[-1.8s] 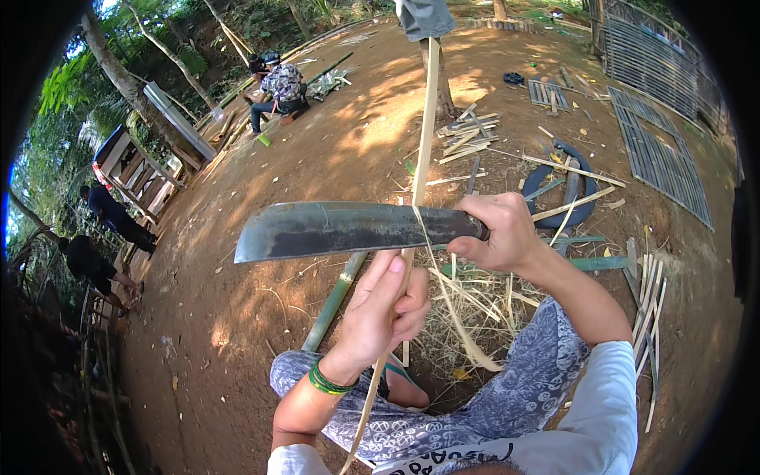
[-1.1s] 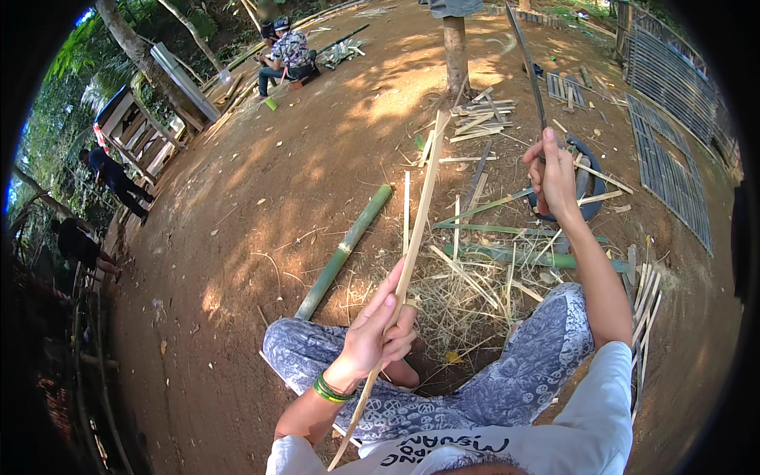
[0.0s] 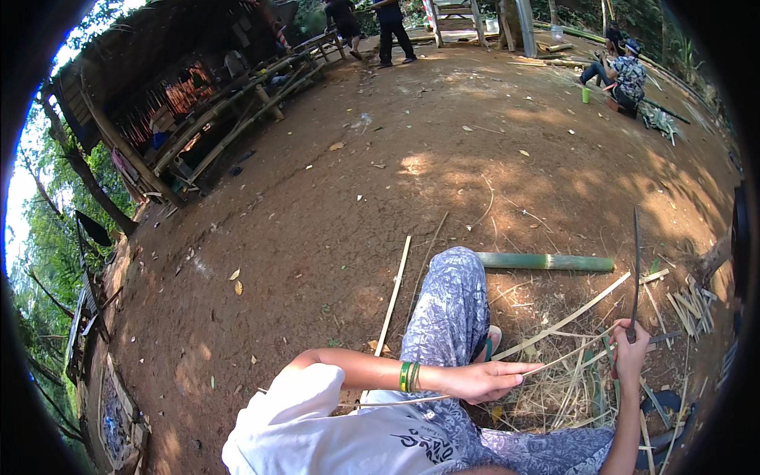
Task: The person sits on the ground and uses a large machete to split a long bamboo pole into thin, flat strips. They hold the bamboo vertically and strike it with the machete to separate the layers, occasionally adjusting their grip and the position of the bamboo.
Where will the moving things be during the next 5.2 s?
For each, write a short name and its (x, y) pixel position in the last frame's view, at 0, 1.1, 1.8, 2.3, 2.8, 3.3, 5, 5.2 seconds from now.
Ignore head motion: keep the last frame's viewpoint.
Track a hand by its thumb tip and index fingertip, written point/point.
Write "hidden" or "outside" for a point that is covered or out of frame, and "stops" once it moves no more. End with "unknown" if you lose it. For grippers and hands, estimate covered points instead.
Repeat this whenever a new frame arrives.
large machete: (635, 294) (648, 295) (680, 319) (691, 340) (705, 349) hidden (598, 331) (589, 344)
pale flat bamboo strip: (511, 380) (528, 377) (529, 372) (587, 332) (585, 370) (564, 373) (606, 362) (616, 368)
left hand: (519, 379)/(540, 363) (531, 377)/(550, 364) (540, 377)/(560, 366) (587, 331)/(605, 311) (580, 369)/(601, 357) (551, 371)/(575, 359) (620, 305)/(640, 328) (622, 297)/(650, 340)
right hand: (619, 326)/(617, 326) (624, 335)/(622, 320) (656, 356)/(653, 359) (666, 369)/(649, 379) (669, 366)/(685, 345) (687, 380)/(678, 388) (604, 387)/(628, 356) (598, 397)/(623, 362)

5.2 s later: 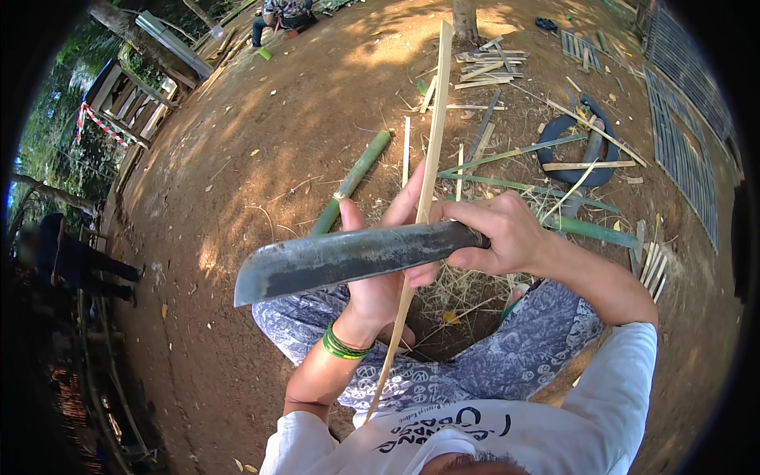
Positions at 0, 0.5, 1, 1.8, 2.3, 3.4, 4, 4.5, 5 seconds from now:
large machete: (374, 253) (378, 248) (381, 249) (459, 73) (380, 245) (389, 182) (384, 224) (509, 69) (485, 94)
pale flat bamboo strip: (418, 237) (422, 232) (422, 229) (404, 270) (402, 254) (413, 278) (406, 298) (398, 309) (424, 293)
left hand: (323, 202)/(425, 167) (321, 207)/(426, 167) (335, 224)/(419, 178) (396, 253)/(408, 214) (393, 220)/(409, 186) (409, 232)/(423, 192) (404, 225)/(413, 189) (394, 251)/(410, 221) (425, 258)/(452, 245)
right hand: (446, 269)/(437, 207) (444, 260)/(443, 192) (446, 261)/(447, 181) (513, 144)/(498, 143) (439, 264)/(455, 230) (454, 217)/(467, 194) (445, 244)/(462, 206) (521, 118)/(516, 144) (478, 168)/(486, 176)

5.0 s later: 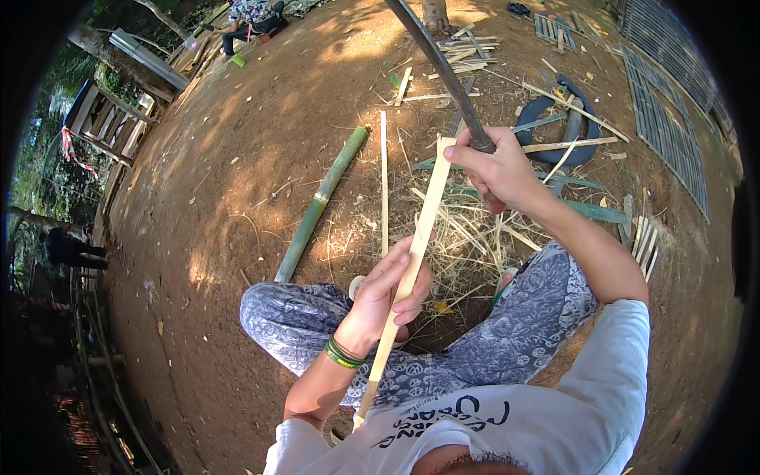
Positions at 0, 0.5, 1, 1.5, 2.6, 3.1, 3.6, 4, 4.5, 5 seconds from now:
large machete: (449, 78) (449, 77) (513, 45) (533, 64) (471, 69) (460, 70) (451, 78) stops
pale flat bamboo strip: (405, 286) (405, 286) (411, 269) (251, 379) (313, 389) stops
thin green bamboo strip: hidden hidden hidden (300, 346) (300, 346) (274, 359) (303, 391) (305, 397) (320, 403) (312, 405)
left hand: (403, 250)/(430, 234) (407, 257)/(428, 242) (395, 318)/(418, 303) (253, 381)/(253, 373) (325, 365)/(317, 367) (306, 377)/(308, 378) (326, 405)/(328, 405) (331, 412)/(334, 414) (347, 422)/(345, 426) (351, 392)/(342, 394)
right hand: (449, 154)/(458, 161) (443, 153)/(446, 158) (480, 111)/(484, 100) (510, 84)/(503, 75) (475, 108)/(475, 104) (467, 113)/(466, 110) (459, 116)/(460, 114) stops

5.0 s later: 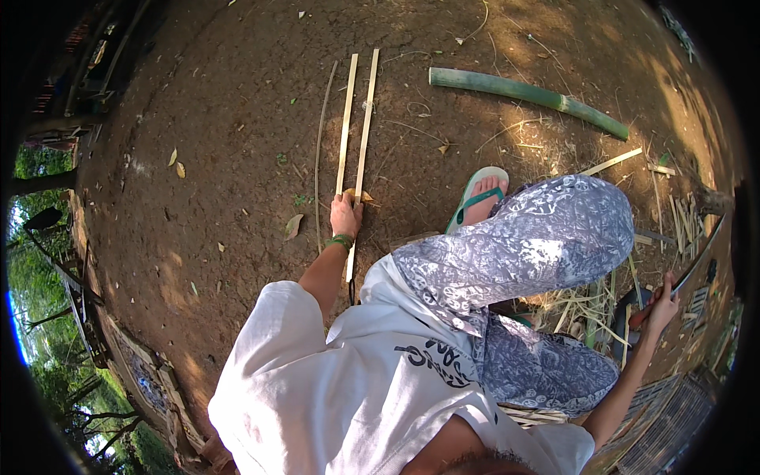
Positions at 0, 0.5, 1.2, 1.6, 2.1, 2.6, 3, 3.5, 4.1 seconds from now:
thin green bamboo strip: (317, 172) (317, 172) (324, 172) (343, 169) (344, 167) (349, 151) (346, 164) stops
left hand: (360, 206)/(351, 198) (340, 206)/(335, 203) (324, 190)/(321, 192) (342, 187)/(337, 189) (343, 187)/(340, 186) (342, 179)/(343, 178) (343, 184)/(342, 185) (343, 186)/(340, 187) (347, 190)/(342, 180)

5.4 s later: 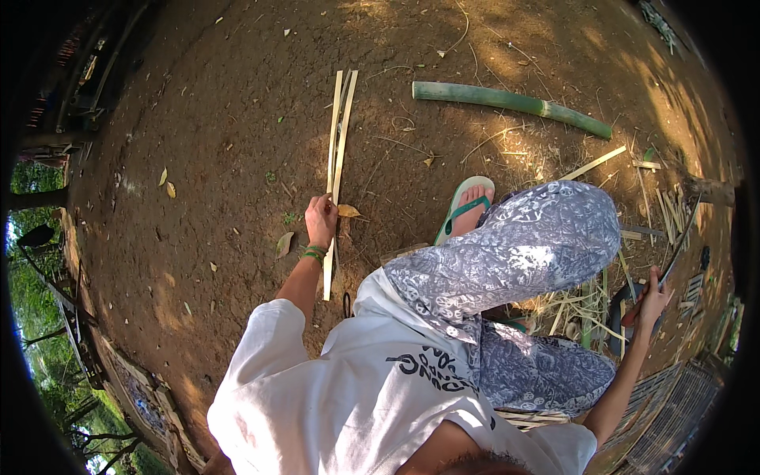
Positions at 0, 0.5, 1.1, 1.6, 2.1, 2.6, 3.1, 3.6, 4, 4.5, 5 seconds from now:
thin green bamboo strip: (334, 180) (326, 167) (333, 178) (334, 181) stops

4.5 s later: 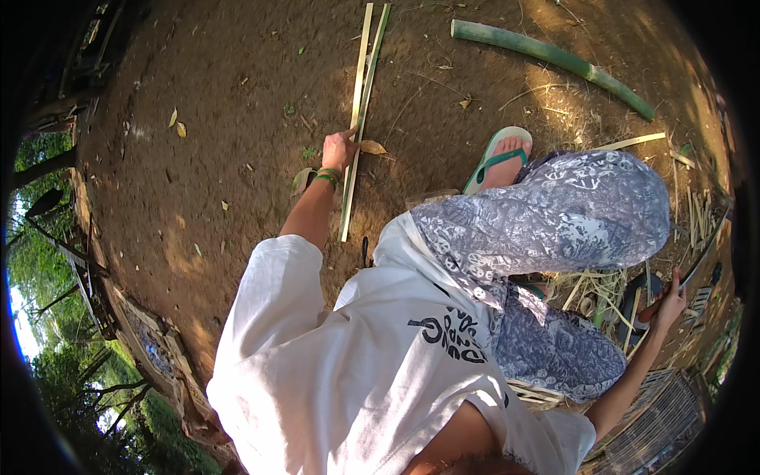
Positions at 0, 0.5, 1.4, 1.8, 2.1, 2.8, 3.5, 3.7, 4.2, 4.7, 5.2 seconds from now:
large machete: (697, 265) (696, 262) (695, 262) (696, 251) (696, 251) (693, 252) (693, 254) (701, 259) (686, 294) (670, 308) (685, 300)
pale flat bamboo strip: (354, 121) (354, 121) (353, 119) (354, 122) (353, 122) (348, 121) (362, 59) (514, 20) (351, 103) (351, 112) (359, 110)
pale flat bamboo strip: (362, 123) (362, 123) (361, 121) (360, 122) (359, 122) (355, 120) (376, 63) (372, 74) (361, 99) (357, 112) (365, 103)
thin green bamboo strip: (361, 121) (361, 121) (361, 112) (362, 114) (360, 116) (358, 114) (383, 63) (377, 73) (365, 96) (362, 104) (369, 101)
left hand: (357, 146)/(356, 127) (356, 150)/(357, 128) (348, 143)/(348, 122) (351, 140)/(352, 124) (353, 141)/(352, 126) (353, 137)/(346, 132) (367, 126)/(359, 118) (410, 105)/(402, 94) (365, 126)/(353, 116) (351, 134)/(344, 125) (358, 126)/(347, 128)
right hand: (675, 270)/(674, 271) (674, 272)/(672, 270) (674, 267)/(673, 267) (675, 259)/(673, 259) (673, 260)/(672, 260) (671, 262)/(670, 263) (670, 258)/(668, 260) (680, 267)/(675, 268) (663, 301)/(659, 301) (648, 316)/(645, 315) (657, 308)/(654, 309)

